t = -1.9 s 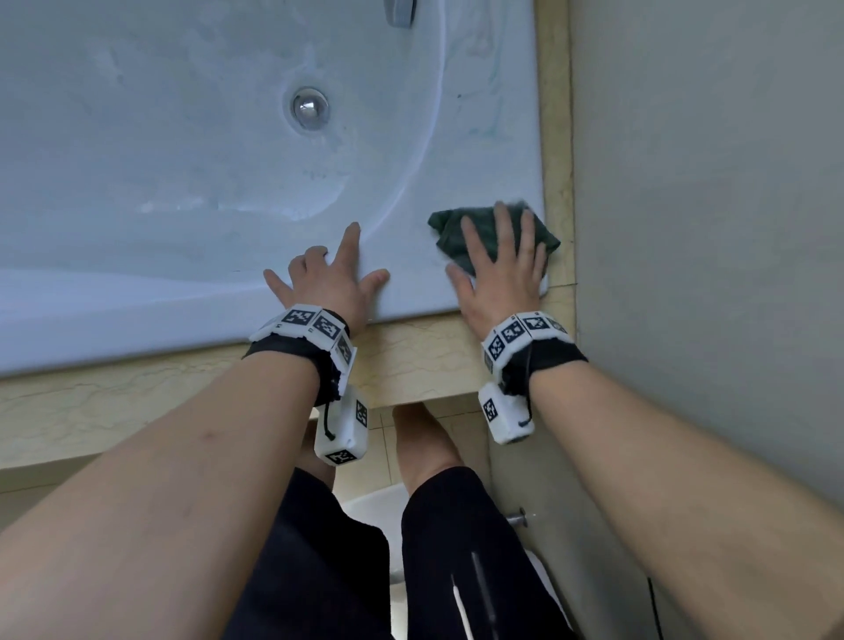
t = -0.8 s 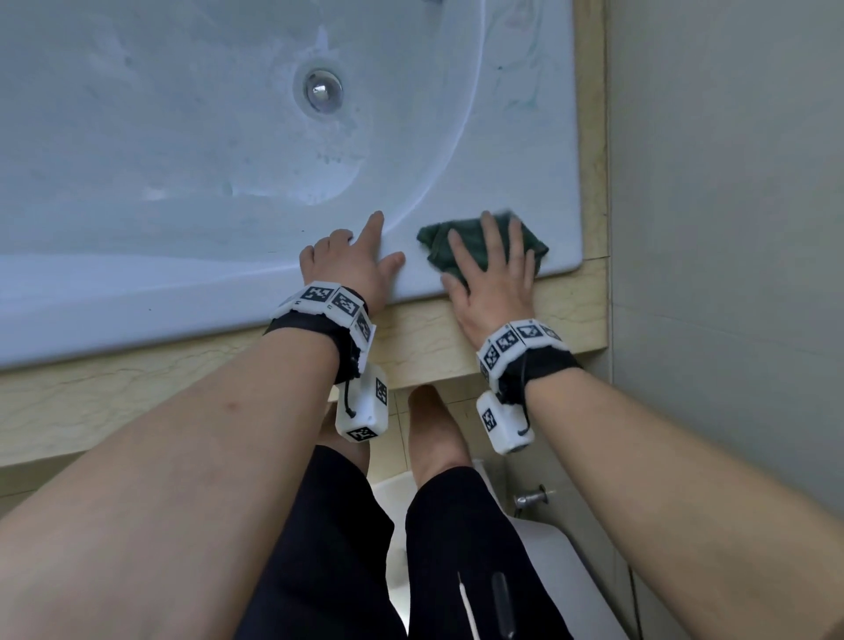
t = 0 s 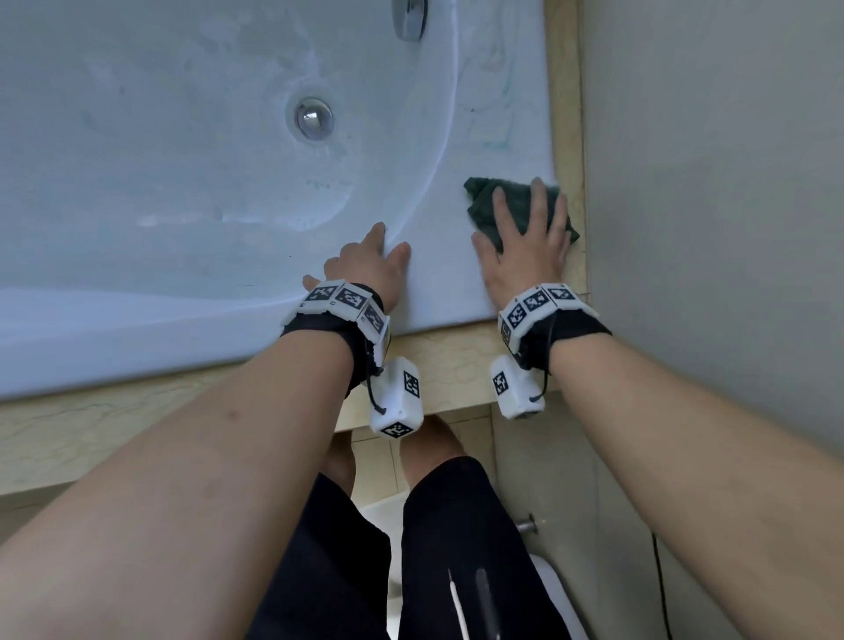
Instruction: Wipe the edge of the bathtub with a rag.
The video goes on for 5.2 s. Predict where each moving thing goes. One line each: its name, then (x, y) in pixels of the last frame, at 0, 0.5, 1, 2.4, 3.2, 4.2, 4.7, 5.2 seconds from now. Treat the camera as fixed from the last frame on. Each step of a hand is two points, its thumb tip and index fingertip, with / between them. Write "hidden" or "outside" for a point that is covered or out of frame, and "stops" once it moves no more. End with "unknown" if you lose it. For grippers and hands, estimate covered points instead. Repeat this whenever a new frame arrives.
dark green rag: (520, 209) (512, 201) (503, 162) (503, 91) (487, 33) (495, 2) (493, 11) (486, 40)
left hand: (399, 244)/(378, 228) (420, 207)/(394, 204) (426, 208)/(411, 171) (434, 183)/(414, 163) (444, 159)/(420, 141) (460, 130)/(433, 90) stops
right hand: (477, 234)/(497, 192) (476, 234)/(486, 187) (461, 196)/(476, 143) (457, 124)/(478, 75) (442, 71)/(457, 16) (449, 46)/outside (450, 61)/outside (444, 89)/(452, 27)

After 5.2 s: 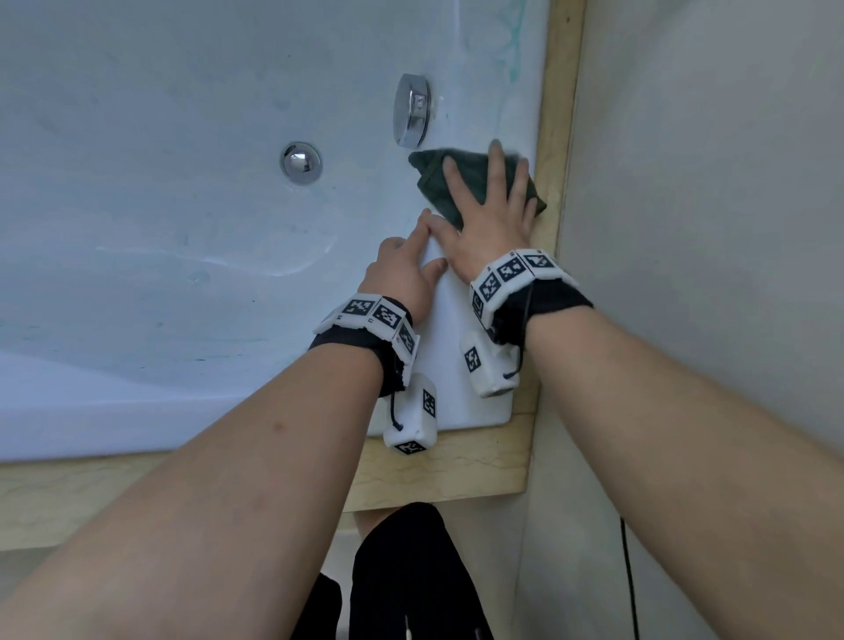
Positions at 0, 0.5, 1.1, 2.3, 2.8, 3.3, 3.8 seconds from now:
dark green rag: (476, 182) (481, 159) (486, 152) (474, 143) (491, 158) (494, 143) (450, 174)
left hand: (440, 253)/(421, 209) (433, 259)/(415, 217) (433, 259)/(416, 218) (432, 260)/(416, 220) (432, 260)/(415, 221) (429, 262)/(412, 227) (390, 317)/(357, 270)
right hand: (429, 218)/(446, 160) (433, 190)/(454, 136) (437, 182)/(460, 129) (417, 175)/(431, 132) (438, 191)/(474, 136) (454, 172)/(474, 120) (414, 215)/(415, 203)

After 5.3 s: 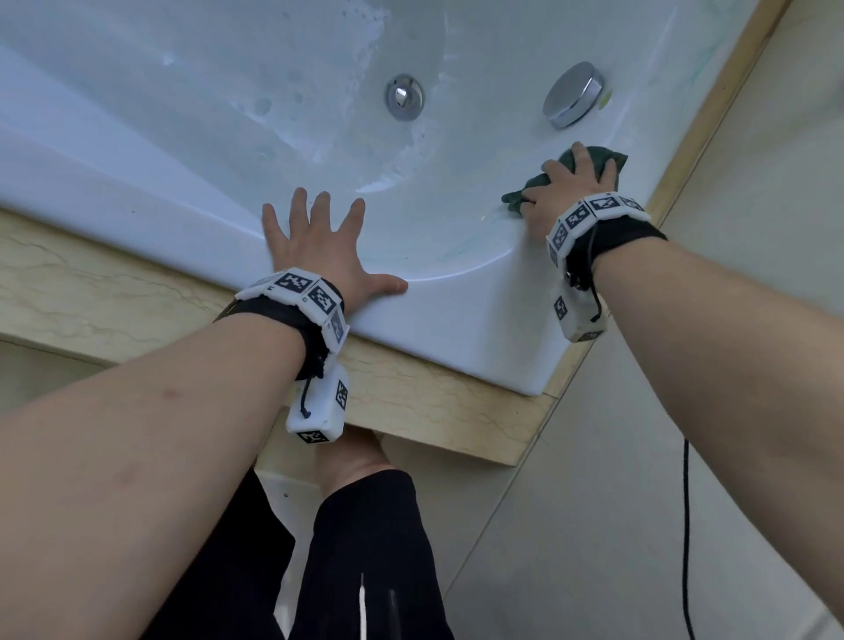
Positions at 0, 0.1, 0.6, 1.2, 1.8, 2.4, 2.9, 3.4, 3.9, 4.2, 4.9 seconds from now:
dark green rag: (564, 168) (566, 161) (551, 166) (562, 153) (551, 157) (509, 192) (511, 193) (510, 200) (500, 213) (445, 242) (447, 241)
left hand: (406, 277)/(358, 196) (409, 276)/(358, 193) (411, 271)/(356, 192) (414, 269)/(355, 193) (414, 269)/(357, 191) (413, 270)/(356, 191) (412, 269)/(355, 191) (414, 270)/(356, 191) (414, 271)/(358, 192) (409, 275)/(357, 194) (348, 269)/(287, 176)
right hand: (530, 207)/(528, 207) (534, 199)/(533, 201) (518, 204)/(516, 204) (534, 197)/(530, 195) (522, 197)/(518, 199) (479, 218)/(490, 225) (490, 223)/(492, 230) (490, 222)/(502, 235) (484, 232)/(495, 249) (443, 245)/(462, 262) (415, 240)/(446, 265)

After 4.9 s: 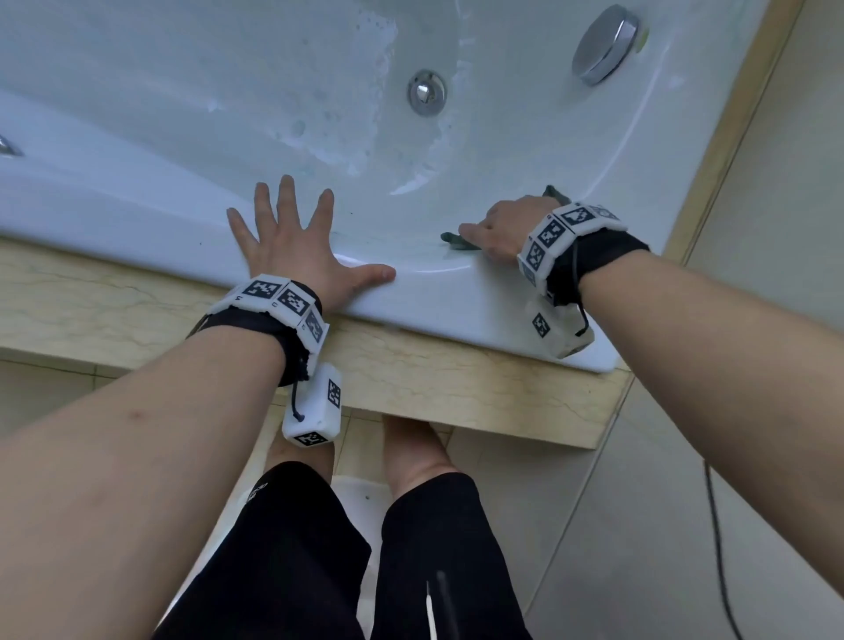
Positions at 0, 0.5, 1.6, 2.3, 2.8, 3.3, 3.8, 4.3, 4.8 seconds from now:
dark green rag: (488, 224) (461, 245) (399, 246) (411, 249) (380, 243) (349, 235) (327, 227) (320, 223) (305, 214)
left hand: (394, 266)/(326, 187) (383, 270)/(320, 188) (345, 261)/(278, 180) (343, 262)/(280, 183) (342, 262)/(278, 184) (308, 252)/(228, 175) (309, 249)/(238, 175) (308, 247)/(255, 180) (302, 253)/(248, 156)
right hand: (456, 228)/(491, 249) (477, 246)/(459, 246) (413, 247)/(398, 243) (433, 250)/(418, 246) (407, 250)/(395, 247) (377, 242)/(359, 238) (355, 239)/(337, 230) (346, 235)/(327, 228) (318, 229)/(307, 219)

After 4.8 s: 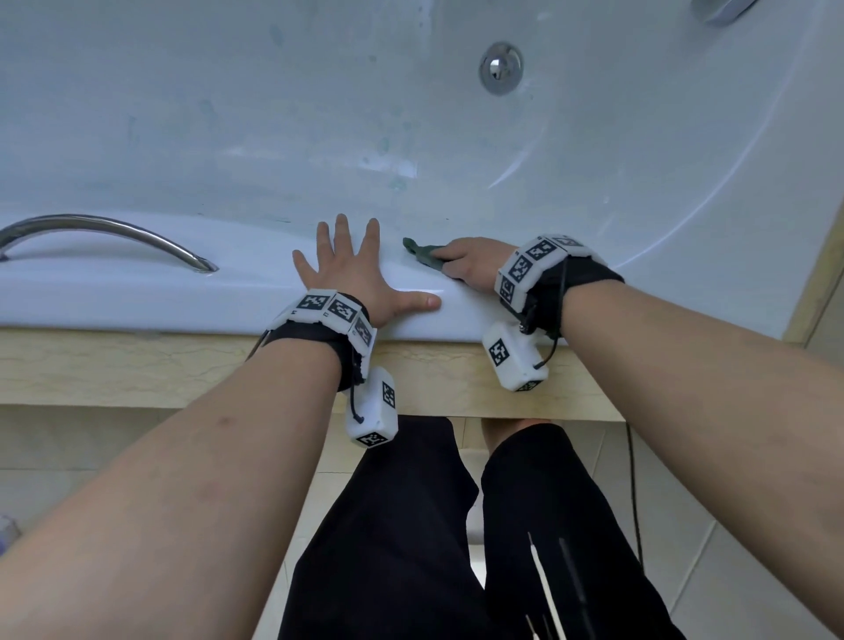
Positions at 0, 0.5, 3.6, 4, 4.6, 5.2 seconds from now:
dark green rag: (429, 255) (409, 251) hidden (499, 250) (492, 252) (440, 246)
left hand: (441, 299)/(372, 217) (391, 273)/(301, 215) (434, 257)/(345, 207) (433, 256)/(345, 205) (427, 260)/(342, 203) (382, 247)/(296, 205)
right hand: (445, 269)/(429, 257) (427, 262)/(410, 252) unknown

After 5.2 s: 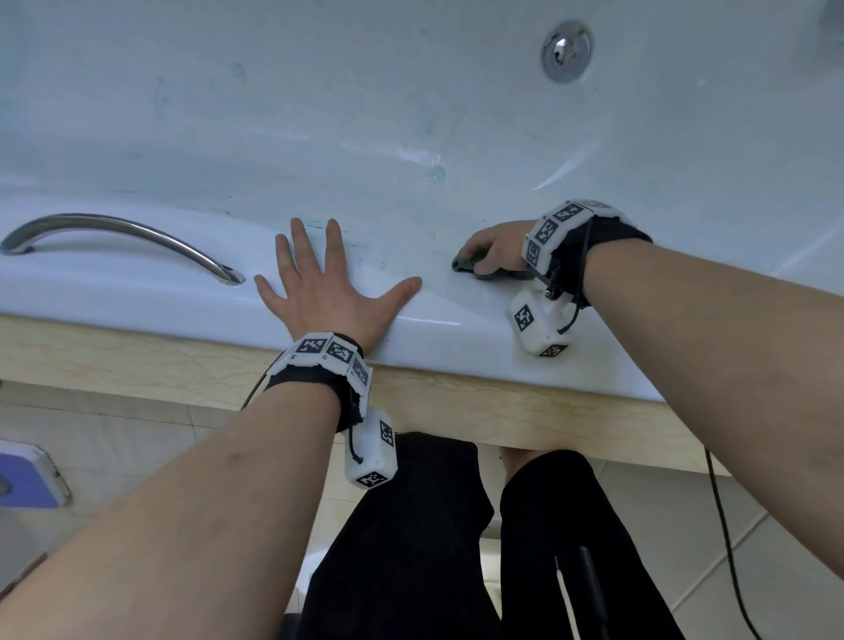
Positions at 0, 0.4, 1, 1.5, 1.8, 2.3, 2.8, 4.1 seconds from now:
dark green rag: (477, 267) (476, 262) (463, 250) (482, 253) (434, 239) (427, 226) (460, 244) (435, 260)
left hand: (418, 275)/(330, 218) (411, 270)/(332, 218) (407, 270)/(335, 220) (406, 268)/(337, 221) (405, 270)/(339, 223) (407, 272)/(341, 224) (404, 270)/(339, 223) (395, 270)/(341, 229)
right hand: (479, 269)/(466, 260) (480, 263)/(477, 265) (474, 253)/(460, 219) (495, 257)/(474, 230) (451, 246)/(422, 221) (442, 224)/(421, 201) (476, 249)/(448, 224) (451, 259)/(440, 242)

